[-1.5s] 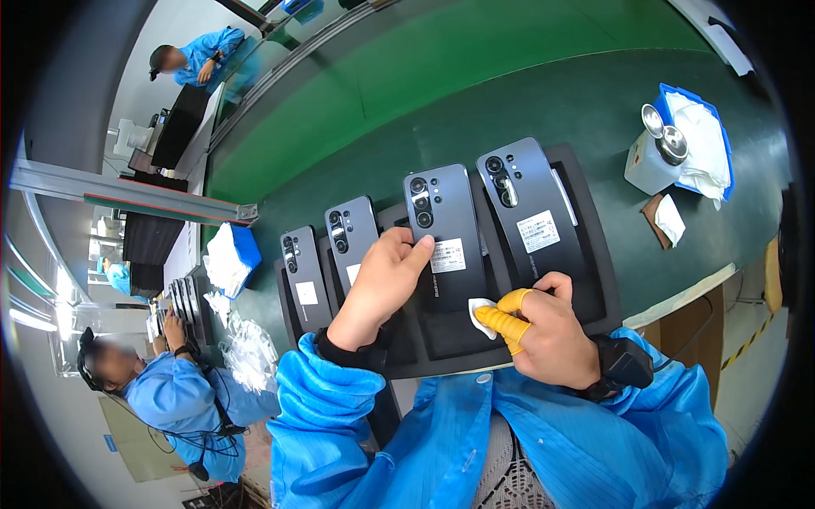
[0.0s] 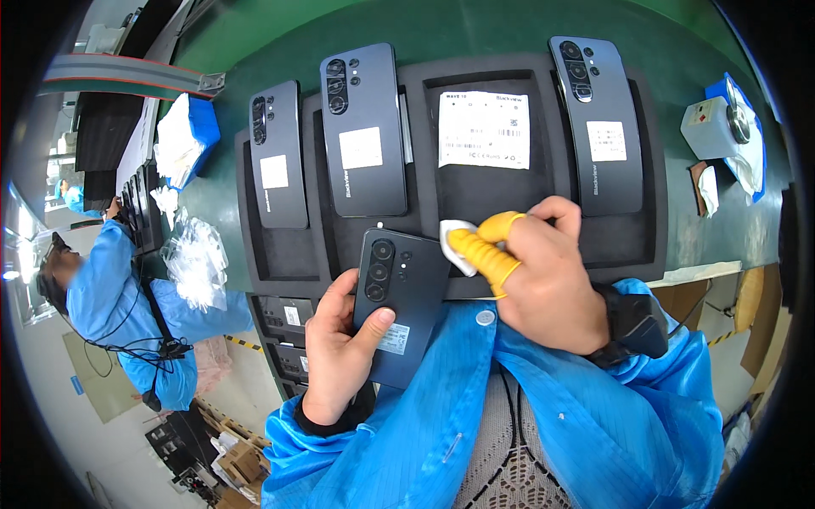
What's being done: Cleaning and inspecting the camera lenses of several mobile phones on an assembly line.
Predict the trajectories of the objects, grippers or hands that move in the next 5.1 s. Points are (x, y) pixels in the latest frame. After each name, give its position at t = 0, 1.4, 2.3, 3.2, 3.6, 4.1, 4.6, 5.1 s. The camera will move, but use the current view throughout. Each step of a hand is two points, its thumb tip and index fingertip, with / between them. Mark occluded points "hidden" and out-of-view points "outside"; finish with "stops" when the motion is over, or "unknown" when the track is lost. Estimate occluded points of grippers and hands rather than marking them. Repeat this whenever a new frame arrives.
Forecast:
dark blue smartphone: (399, 308) (388, 287) (433, 184) (478, 104) (485, 98) stops
dark blue smartphone: (601, 125) (601, 125) (601, 125) (601, 125) (601, 125) (608, 119) (616, 114) (501, 245)
small white cleaning wipe: (456, 246) (503, 248) (566, 177) (590, 207) (595, 208) (603, 210) (615, 210) (629, 212)
left hand: (391, 310)/(364, 268) (376, 298)/(343, 240) (372, 174)/(410, 152) (446, 88)/(433, 51) (580, 147)/(570, 160) (589, 147)/(571, 176) (605, 122)/(582, 109) (486, 239)/(468, 210)
right hand: (490, 267)/(471, 240) (540, 265)/(513, 245) (580, 214)/(586, 168) (608, 241)/(604, 206) (609, 242)/(607, 211) (614, 240)/(614, 214) (621, 230)/(623, 207) (642, 235)/(642, 208)

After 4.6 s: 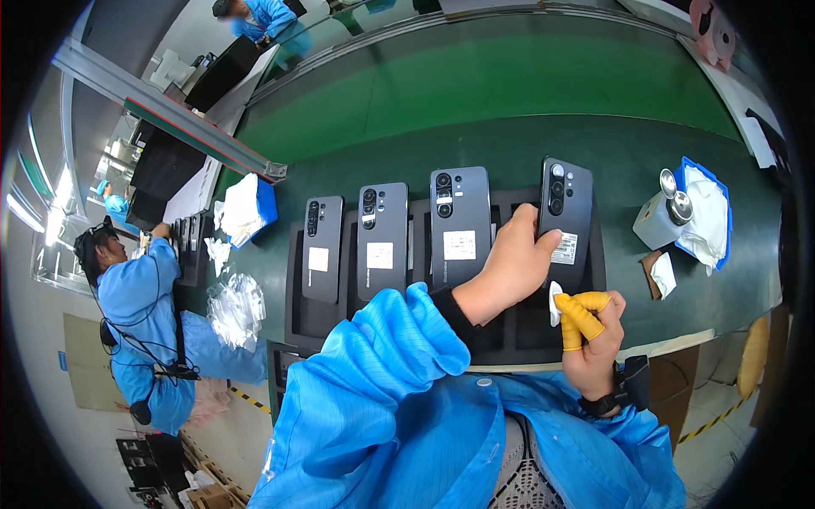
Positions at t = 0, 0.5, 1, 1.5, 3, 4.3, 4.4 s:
dark blue smartphone: (564, 229) (463, 328) (459, 339) (459, 339) (497, 273) (560, 238) (560, 238)
small white cleaning wipe: (555, 303) (565, 303) (515, 316) (536, 320) (557, 271) (687, 269) (696, 268)
left hand: (555, 236)/(540, 228) (455, 324)/(447, 304) (448, 343)/(444, 316) (450, 341)/(443, 316) (460, 260)/(487, 254) (496, 335)/(501, 313) (494, 350)/(495, 328)
right hand: (563, 318)/(559, 300) (580, 320)/(574, 299) (538, 340)/(525, 318) (547, 337)/(542, 322) (567, 303)/(568, 270) (692, 295)/(695, 271) (702, 296)/(706, 267)

